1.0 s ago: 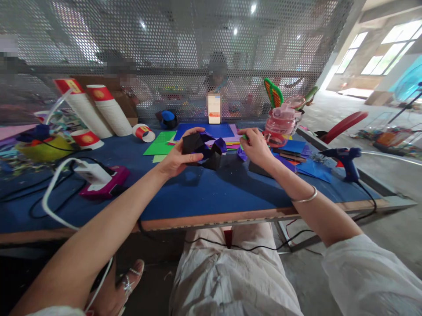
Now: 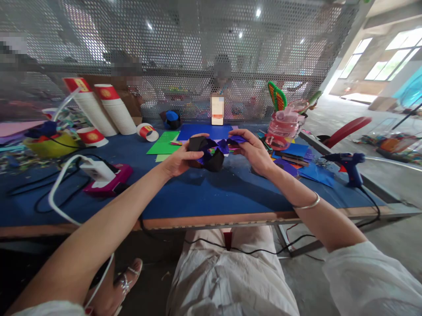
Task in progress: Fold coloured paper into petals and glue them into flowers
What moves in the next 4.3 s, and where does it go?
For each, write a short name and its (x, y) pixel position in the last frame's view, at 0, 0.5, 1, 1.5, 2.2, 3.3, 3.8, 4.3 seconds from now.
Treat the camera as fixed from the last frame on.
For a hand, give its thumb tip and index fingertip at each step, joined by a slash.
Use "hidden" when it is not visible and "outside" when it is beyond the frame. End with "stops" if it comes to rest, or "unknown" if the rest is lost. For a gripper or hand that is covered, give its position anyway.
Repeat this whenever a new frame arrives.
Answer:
black and purple paper craft: (207, 153) (209, 156) (210, 161) (213, 162) (215, 162) (213, 161) (216, 155) (216, 156)
purple folded paper petal: (232, 142) (230, 145) (227, 158) (222, 158) (222, 152) (220, 155) (224, 150) (223, 150)
left hand: (207, 153)/(210, 134) (209, 153)/(212, 140) (212, 158)/(218, 142) (212, 150)/(219, 146) (208, 140)/(216, 155) (211, 142)/(214, 147) (223, 173)/(215, 145) (221, 167)/(216, 149)
right hand: (238, 146)/(230, 134) (229, 149)/(230, 136) (224, 168)/(220, 153) (226, 160)/(215, 151) (224, 152)/(218, 142) (219, 153)/(213, 144) (225, 146)/(226, 141) (224, 146)/(224, 143)

